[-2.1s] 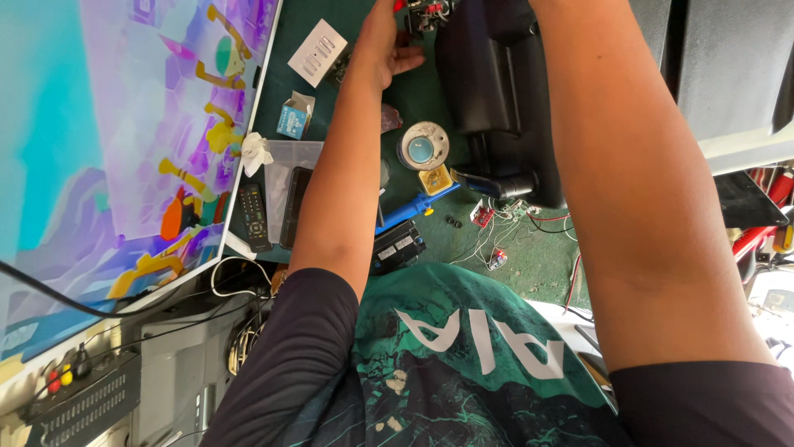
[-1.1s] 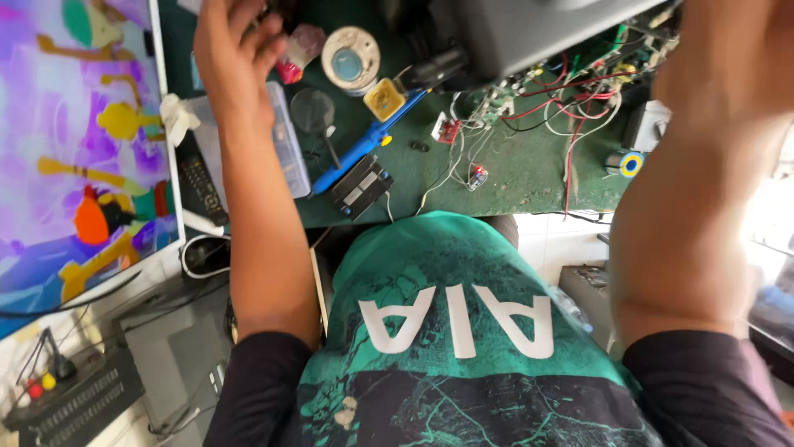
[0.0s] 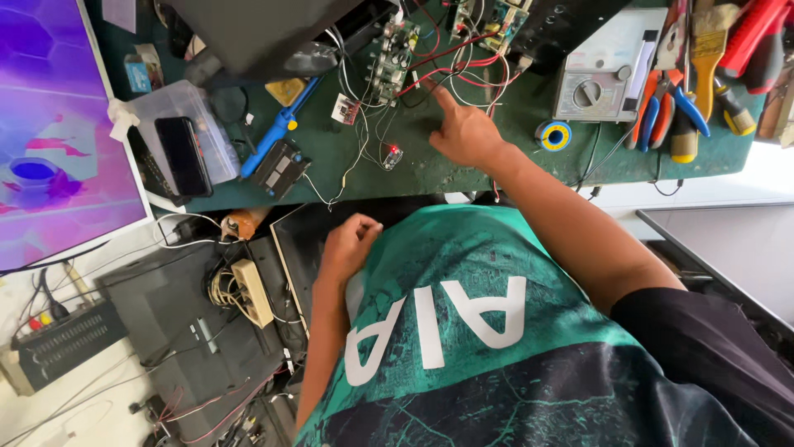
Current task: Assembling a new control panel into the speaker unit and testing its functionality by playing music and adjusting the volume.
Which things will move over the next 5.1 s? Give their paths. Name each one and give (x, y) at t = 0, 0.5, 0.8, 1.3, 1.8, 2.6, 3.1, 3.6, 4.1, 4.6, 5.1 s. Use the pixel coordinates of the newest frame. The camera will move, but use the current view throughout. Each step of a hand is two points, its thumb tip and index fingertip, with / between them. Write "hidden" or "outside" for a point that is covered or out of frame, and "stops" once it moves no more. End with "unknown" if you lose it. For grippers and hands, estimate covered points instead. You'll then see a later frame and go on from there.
small white stick: hidden hidden hidden (439, 91) (452, 118) (470, 158) (449, 167) (428, 180) (367, 197) (361, 195) (366, 185)
left hand: (379, 228)/(375, 224) (355, 237)/(354, 235) (350, 235)/(349, 233) (354, 236)/(351, 241) (349, 238)/(349, 243) (321, 233)/(320, 248) (325, 226)/(324, 235) (302, 224)/(311, 222) (363, 191)/(366, 185) (355, 196)/(357, 191) (358, 195)/(354, 192)
right hand: (435, 137)/(429, 84) (434, 136)/(428, 80) (435, 137)/(427, 86) (446, 144)/(444, 101) (455, 113)/(447, 88) (463, 162)/(460, 155) (446, 168)/(451, 162) (424, 182)/(428, 176) (366, 208)/(373, 191) (363, 199)/(366, 197) (375, 193)/(379, 192)

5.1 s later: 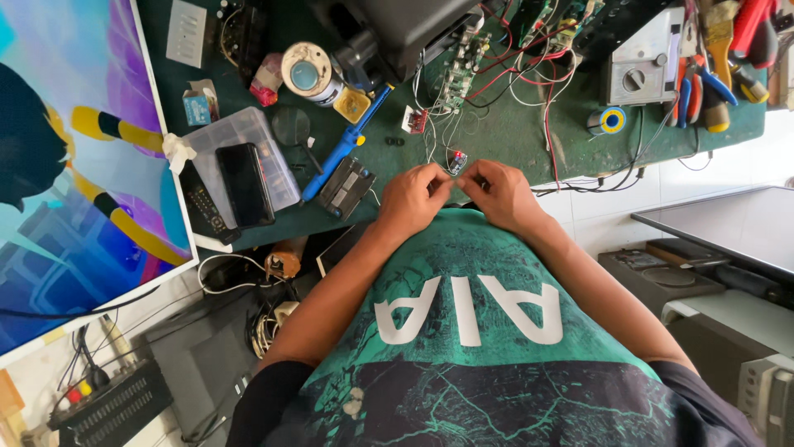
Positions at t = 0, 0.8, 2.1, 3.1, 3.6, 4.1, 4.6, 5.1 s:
small white stick: (454, 179) (452, 190) (454, 187) (456, 189) (455, 190) (452, 186) (478, 173) (510, 145)
left hand: (450, 187)/(444, 186) (448, 194)/(446, 186) (446, 189)/(449, 183) (447, 189)/(451, 185) (446, 188)/(450, 185) (444, 186)/(447, 183) (424, 182)/(426, 180) (399, 182)/(399, 177)
right hand: (463, 186)/(465, 185) (460, 197)/(459, 187) (462, 194)/(462, 185) (463, 197)/(465, 189) (463, 199)/(465, 189) (461, 195)/(462, 188) (481, 184)/(486, 175) (514, 153)/(518, 152)

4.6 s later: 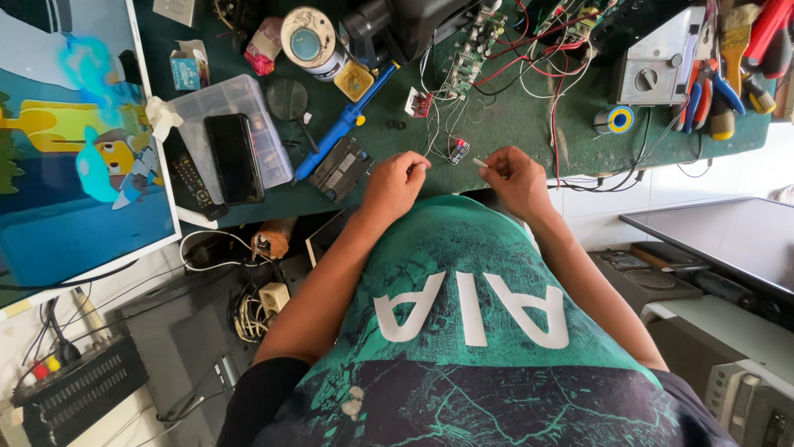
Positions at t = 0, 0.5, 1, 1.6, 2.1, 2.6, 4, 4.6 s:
small white stick: (479, 163) (514, 136) (513, 130) stops
left hand: (424, 168)/(426, 166) (398, 166)/(398, 162) (381, 164)/(380, 159) (373, 164)/(368, 158) (357, 168)/(356, 159) (354, 183)/(351, 167) (350, 202)/(335, 163) (358, 203)/(339, 158)
right hand: (481, 174)/(487, 165) (518, 145)/(521, 144) (518, 140)/(522, 131) (512, 146)/(525, 129) (515, 139)/(526, 132) (519, 135)/(524, 132) stops

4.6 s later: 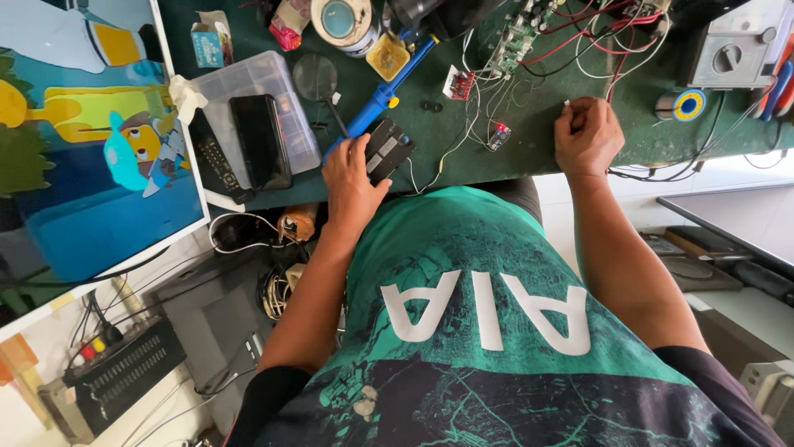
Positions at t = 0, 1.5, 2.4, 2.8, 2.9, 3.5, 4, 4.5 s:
left hand: (384, 183)/(365, 135) (391, 177)/(377, 132) (395, 163)/(389, 128) (395, 161)/(388, 129) (395, 160)/(388, 127) (401, 146)/(393, 128) outside outside
right hand: (565, 109)/(574, 105) (562, 103)/(575, 95) (560, 103)/(570, 96) (560, 103)/(569, 96) (564, 99)/(571, 93) (516, 113)/(519, 108) outside outside

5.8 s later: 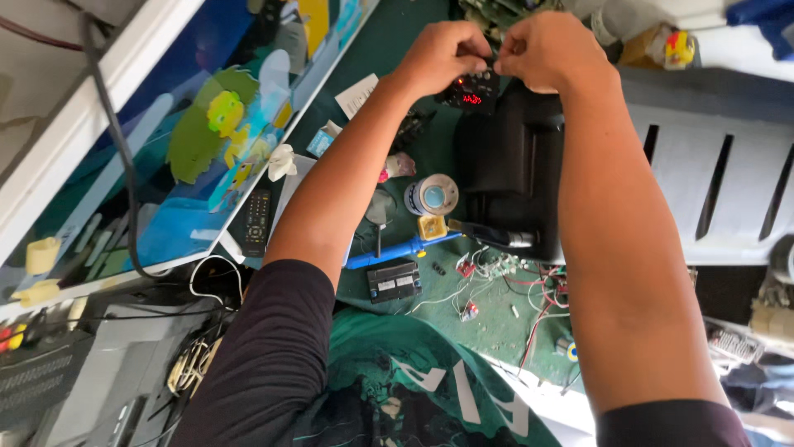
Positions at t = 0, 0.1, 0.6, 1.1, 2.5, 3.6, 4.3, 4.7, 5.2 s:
left hand: (485, 64)/(485, 57) (480, 55)/(482, 45) (447, 88)/(437, 76) (451, 87)/(439, 76) (446, 97)/(438, 80) (446, 97)/(437, 80) (445, 98)/(437, 79) (446, 92)/(433, 83) (446, 91)/(433, 84)

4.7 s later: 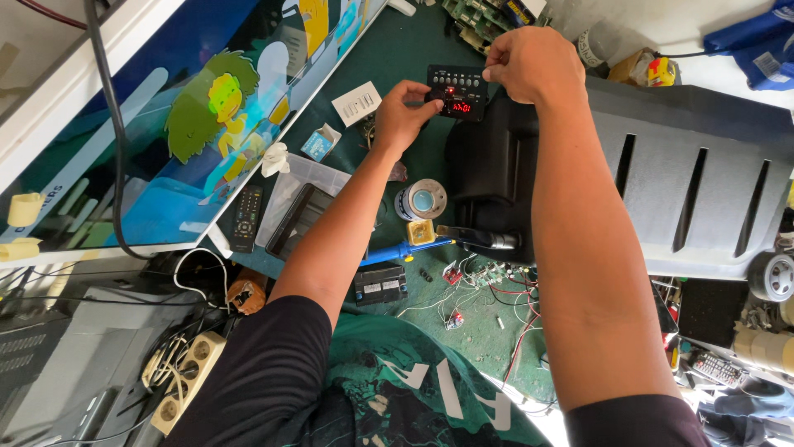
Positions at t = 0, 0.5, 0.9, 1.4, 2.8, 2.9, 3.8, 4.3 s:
left hand: (440, 102)/(429, 93) (440, 100)/(429, 94) (441, 99)/(428, 95) (441, 100)/(428, 95) (432, 88)/(423, 87) (424, 80)/(424, 77) (429, 80)/(429, 84) (429, 81)/(429, 84)

